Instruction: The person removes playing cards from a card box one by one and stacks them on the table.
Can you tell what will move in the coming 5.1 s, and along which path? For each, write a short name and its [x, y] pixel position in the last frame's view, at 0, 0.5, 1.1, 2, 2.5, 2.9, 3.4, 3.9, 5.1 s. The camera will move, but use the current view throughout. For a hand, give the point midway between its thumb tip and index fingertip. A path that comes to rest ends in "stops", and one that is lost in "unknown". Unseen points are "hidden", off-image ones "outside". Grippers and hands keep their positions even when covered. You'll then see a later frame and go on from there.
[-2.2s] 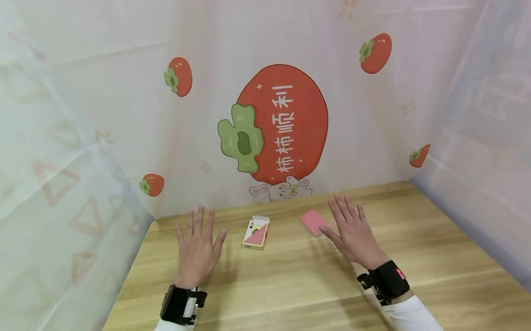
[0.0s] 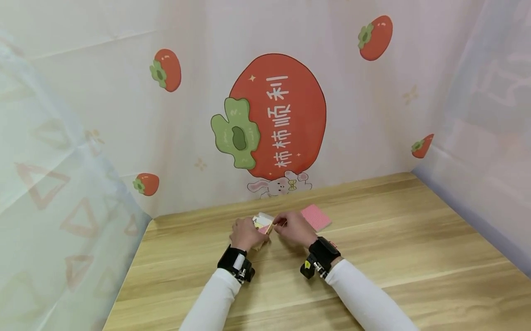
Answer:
playing card box: [261, 226] [263, 229] [265, 230] [263, 235] [264, 237] [262, 238] [264, 240] [253, 235] [255, 236]
pink-backed playing card: hidden hidden hidden [280, 233] [282, 235] [282, 237] [283, 239] [300, 212] [312, 215]
left hand: [258, 235] [260, 236] [263, 232] [263, 240] [264, 241] [262, 241] [262, 243] [247, 241] [248, 243]
right hand: [270, 228] [268, 226] [271, 229] [277, 227] [274, 236] [274, 244] [278, 247] [299, 222] [309, 221]

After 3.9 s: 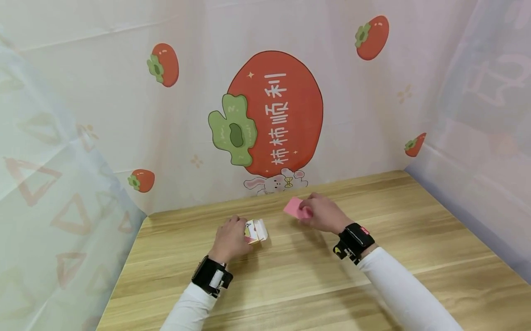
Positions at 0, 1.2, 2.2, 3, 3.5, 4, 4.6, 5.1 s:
pink-backed playing card: [298, 209] [308, 212] stops
right hand: [295, 219] [306, 218] [305, 219] [294, 210] [270, 232] [268, 235] [265, 236] [273, 235]

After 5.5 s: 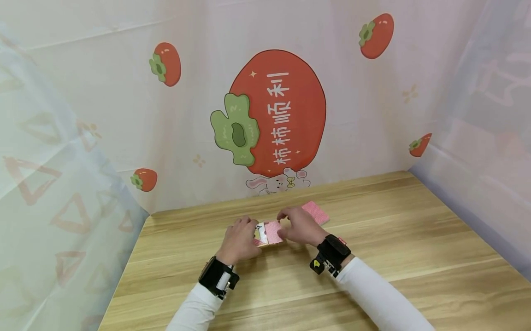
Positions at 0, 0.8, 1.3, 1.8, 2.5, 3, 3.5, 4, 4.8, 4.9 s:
pink-backed playing card: [273, 232] [276, 237] [277, 239] [283, 233] [310, 211] stops
right hand: [274, 230] [269, 244] [272, 246] [285, 240] [309, 219] stops

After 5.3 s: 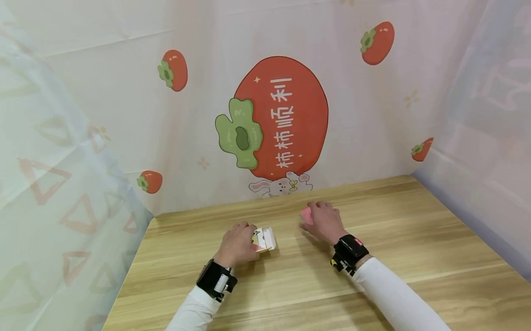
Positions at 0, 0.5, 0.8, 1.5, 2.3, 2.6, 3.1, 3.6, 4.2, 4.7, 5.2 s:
right hand: [301, 216] [270, 238] [270, 240] [268, 241] [271, 242] [274, 241] [278, 236] [270, 240] [270, 248] stops

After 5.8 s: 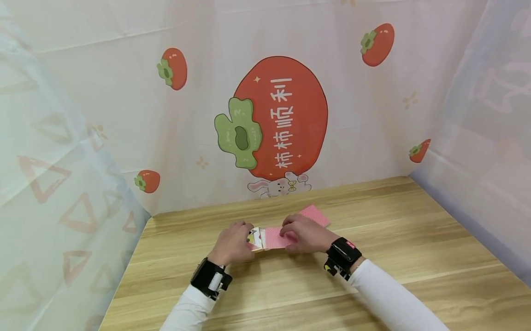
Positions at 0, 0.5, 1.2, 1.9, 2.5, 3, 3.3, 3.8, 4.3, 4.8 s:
pink-backed playing card: [280, 238] [291, 223] [311, 212] [312, 215] [311, 215] [311, 215] [311, 216] stops
right hand: [280, 245] [292, 230] [309, 220] [309, 222] [310, 222] [310, 223] [310, 223] [309, 220] [309, 218] [272, 231]

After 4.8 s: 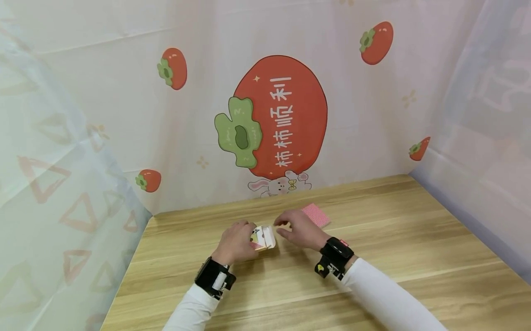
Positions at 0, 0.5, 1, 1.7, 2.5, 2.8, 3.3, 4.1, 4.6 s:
pink-backed playing card: hidden hidden hidden [272, 234] [274, 235] [275, 237] [275, 237] [292, 220] [310, 210]
right hand: [272, 229] [262, 239] [265, 238] [269, 237] [269, 238] [268, 245] [271, 246] [292, 228] [308, 217]

